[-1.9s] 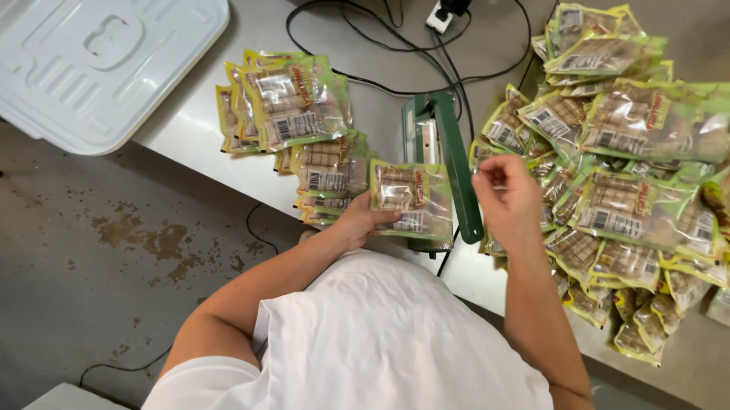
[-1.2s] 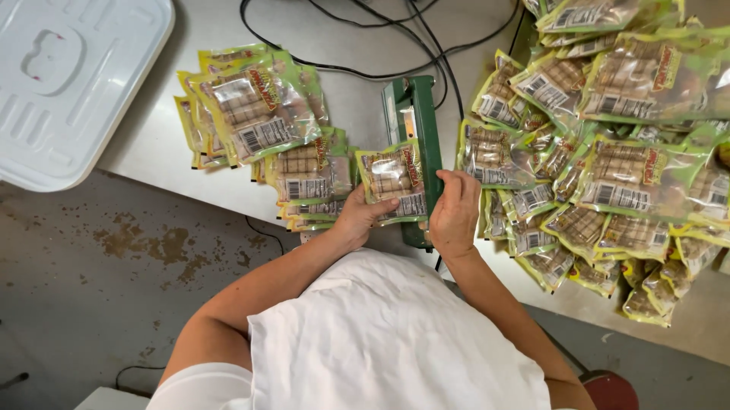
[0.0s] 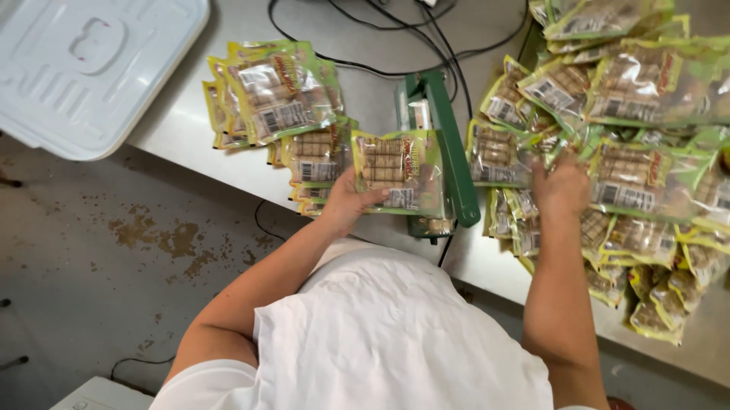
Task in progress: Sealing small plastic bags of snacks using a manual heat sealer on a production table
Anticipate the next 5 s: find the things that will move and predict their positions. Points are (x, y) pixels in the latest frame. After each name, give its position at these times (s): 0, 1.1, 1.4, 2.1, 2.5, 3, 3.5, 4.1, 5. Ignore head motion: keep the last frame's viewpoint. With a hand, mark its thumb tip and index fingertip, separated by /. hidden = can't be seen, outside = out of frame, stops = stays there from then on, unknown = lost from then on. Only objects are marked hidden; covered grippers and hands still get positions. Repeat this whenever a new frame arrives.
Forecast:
green and yellow snack bag: (397, 172) (279, 77) (279, 77) (279, 77) (279, 77) (279, 77) (279, 77) (279, 77) hidden
green and yellow snack bag: (504, 154) (409, 173) (406, 197) (410, 163) (404, 164) (403, 164) (402, 164) (255, 116) hidden
large stack of snack bags: (271, 96) (271, 96) (271, 96) (271, 96) (271, 96) (271, 96) (271, 96) (271, 96) (281, 84)
left hand: (390, 192)/(379, 169) (401, 195)/(403, 169) (403, 210)/(403, 189) (412, 176)/(408, 161) (409, 175)/(405, 164) (407, 174)/(403, 165) (404, 173)/(399, 163) (253, 136)/(241, 120) (257, 90)/(250, 69)
right hand: (535, 161)/(555, 167) (469, 189)/(487, 186) (482, 150)/(488, 145) (476, 134)/(474, 124) (456, 168)/(447, 152) (458, 169)/(445, 151) (459, 171)/(446, 153) (370, 188)/(383, 175) (305, 99)/(321, 103)

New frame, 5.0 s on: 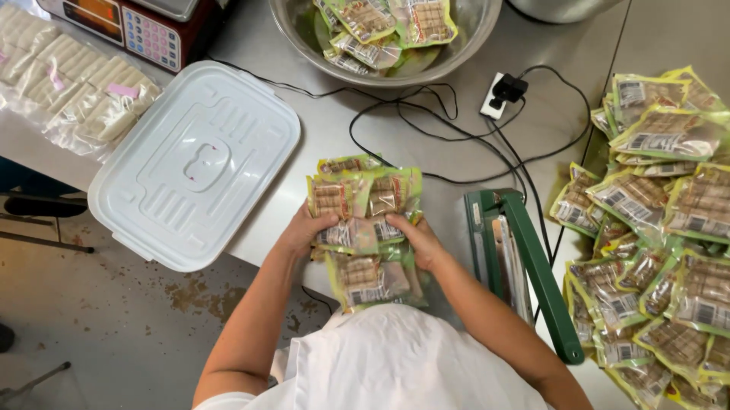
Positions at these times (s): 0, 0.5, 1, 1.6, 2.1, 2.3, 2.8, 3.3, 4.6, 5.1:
green heat sealer: (516, 268) (516, 268) (516, 268) (516, 268) (516, 268) (516, 268) (516, 268) (516, 268) (501, 264) (498, 260)
large stack of snack bags: (363, 205) (397, 153) outside (377, 37) hidden hidden hidden hidden hidden hidden
small stack of snack bags: (374, 279) (374, 279) (374, 279) (389, 250) (381, 81) (391, 20) (414, 62) stops
green and yellow snack bag: (701, 294) (701, 294) (701, 294) (701, 294) (701, 294) (701, 294) outside (700, 301) (474, 278) (474, 277)
left hand: (348, 221)/(337, 195) (367, 167)/(373, 154) outside (395, 260)/(379, 252) (356, 84)/(361, 83) (355, 40)/(327, 43) (418, 253)/(414, 239) (500, 321)/(501, 315) (497, 281)/(487, 272) (493, 282)/(486, 275)
right hand: (384, 218)/(393, 212) (425, 163)/(442, 145) (438, 12)/(461, 4) (391, 255)/(414, 244) (495, 280)/(496, 259) (512, 329)/(513, 311) outside outside (547, 299)/(534, 284) (546, 297)/(534, 280)

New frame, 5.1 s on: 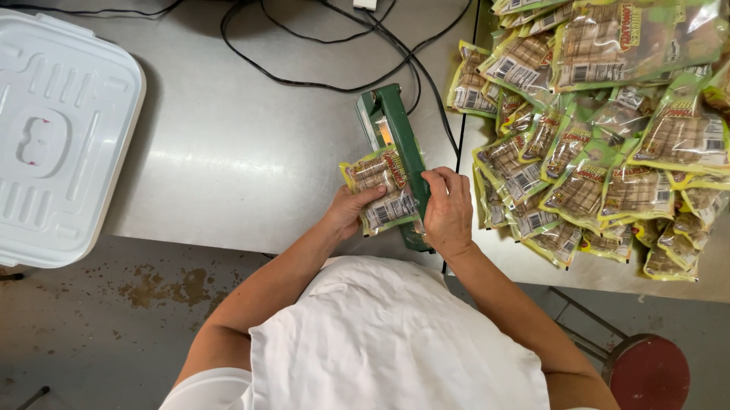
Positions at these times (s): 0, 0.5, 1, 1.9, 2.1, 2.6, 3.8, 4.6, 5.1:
green heat sealer: (399, 165) (399, 166) (408, 168) (408, 168) (408, 168) (408, 168) (415, 164) (408, 168) (401, 165)
green and yellow snack bag: (382, 190) (381, 192) (342, 199) (324, 205) (323, 205) (301, 211) stops
green and yellow snack bag: (684, 134) (684, 134) (684, 134) (700, 128) (701, 131) (429, 214) (398, 185) (387, 188) (383, 191)
left hand: (390, 188)/(386, 183) (390, 204)/(381, 189) (332, 211)/(321, 200) (343, 209)/(337, 193) (339, 218)/(334, 204) (325, 199)/(388, 203) (413, 206)/(391, 173) (399, 211)/(379, 181) (399, 208)/(381, 179)
right hand: (438, 188)/(423, 174) (440, 189)/(424, 174) (492, 196)/(492, 184) (646, 96)/(667, 93) (671, 116)/(670, 113) (499, 200)/(501, 198) (425, 148)/(425, 145) (439, 187)/(433, 174) (435, 189)/(427, 176)

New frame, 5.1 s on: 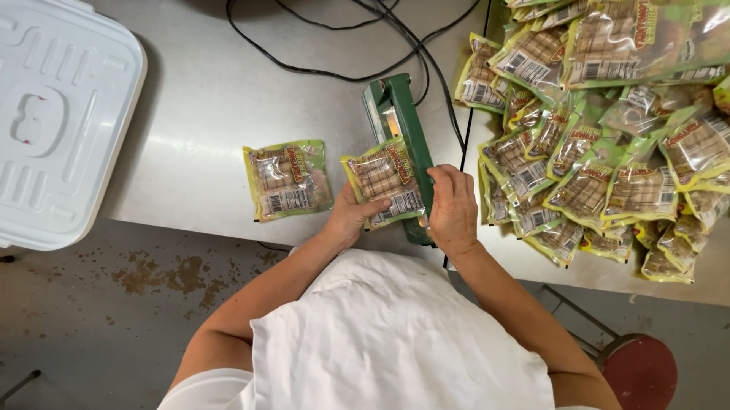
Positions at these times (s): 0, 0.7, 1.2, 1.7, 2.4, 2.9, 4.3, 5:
green heat sealer: (403, 157) (406, 157) (413, 161) (413, 161) (415, 163) (408, 159) (422, 159) (422, 159)
green and yellow snack bag: (383, 183) (384, 176) (309, 167) (278, 176) stops
green and yellow snack bag: (641, 188) (641, 188) (644, 181) (628, 183) (395, 207) (390, 182) (379, 186) (318, 124)
green and yellow snack bag: (696, 148) (696, 148) (696, 148) (696, 148) (696, 148) (696, 148) (696, 148) (719, 141)
left hand: (399, 201)/(382, 171) (392, 200)/(376, 174) (311, 201)/(297, 182) (305, 215)/(288, 193) (386, 225)/(378, 209) (396, 196)/(387, 185) (381, 204)/(364, 187) (328, 184)/(312, 153)
right hand: (437, 183)/(430, 169) (440, 182)/(430, 162) (606, 128)/(651, 126) (649, 164)/(659, 159) (447, 173)/(443, 158) (444, 183)/(431, 168) (499, 168)/(487, 158) (685, 110)/(689, 115)

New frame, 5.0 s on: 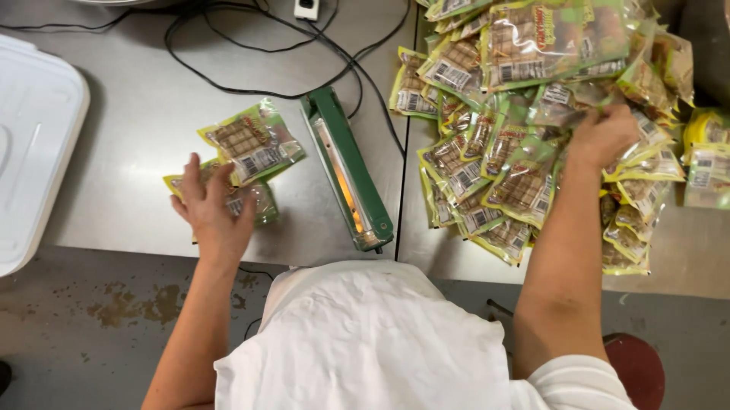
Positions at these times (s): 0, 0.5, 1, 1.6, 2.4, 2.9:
green and yellow snack bag: (634, 134) (385, 175) (331, 216) (326, 191) stops
left hand: (252, 197)/(231, 167) (318, 209)/(346, 210) (308, 210)/(317, 209) (332, 193)/(327, 185) (330, 190)/(325, 182) (324, 198)/(317, 187)
right hand: (600, 108)/(604, 112) (448, 171)/(444, 172) (368, 179)/(364, 162) (369, 190)/(360, 175) (369, 186)/(360, 174) (390, 171)/(378, 158)

